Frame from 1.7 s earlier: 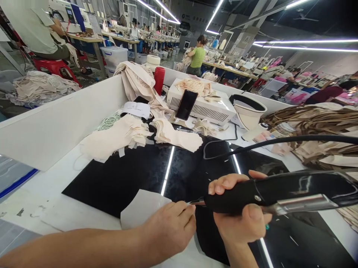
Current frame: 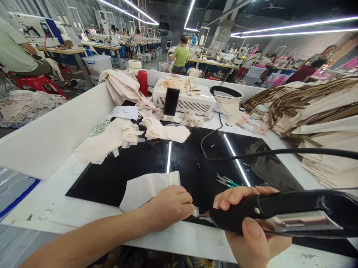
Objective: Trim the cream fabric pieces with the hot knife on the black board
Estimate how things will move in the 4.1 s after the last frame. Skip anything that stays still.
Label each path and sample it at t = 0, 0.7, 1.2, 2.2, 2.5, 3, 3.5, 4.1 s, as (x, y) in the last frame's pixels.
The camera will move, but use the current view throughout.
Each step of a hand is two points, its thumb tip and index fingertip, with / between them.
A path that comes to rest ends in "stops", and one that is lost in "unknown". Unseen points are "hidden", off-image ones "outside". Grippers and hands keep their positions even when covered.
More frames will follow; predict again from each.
black corded hot knife: (282, 214) (283, 211) (284, 208) (283, 210) (289, 210) (292, 211) (292, 206) (280, 204)
left hand: (190, 205)/(184, 212) (192, 209)/(190, 213) (191, 210)/(187, 214) (192, 211)/(188, 214) (189, 209)/(183, 214) (185, 208)/(177, 214) (184, 208)/(180, 214) (184, 209)/(181, 214)
right hand: (245, 211)/(256, 190) (245, 210)/(257, 188) (248, 207)/(264, 188) (245, 209)/(257, 189) (245, 206)/(260, 189) (246, 204)/(263, 188) (247, 198)/(267, 186) (239, 197)/(260, 185)

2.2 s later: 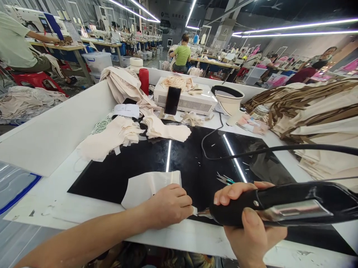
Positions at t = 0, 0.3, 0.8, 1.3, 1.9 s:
black corded hot knife: (281, 205) (287, 205) (290, 206) (290, 201) (279, 200)
left hand: (192, 207)/(188, 211) (189, 206)/(183, 210) (186, 204)/(177, 210) (185, 205)/(180, 211) (184, 205)/(181, 210)
right hand: (245, 204)/(257, 186) (245, 201)/(259, 185) (245, 200)/(263, 185) (247, 194)/(266, 182) (239, 193)/(259, 182)

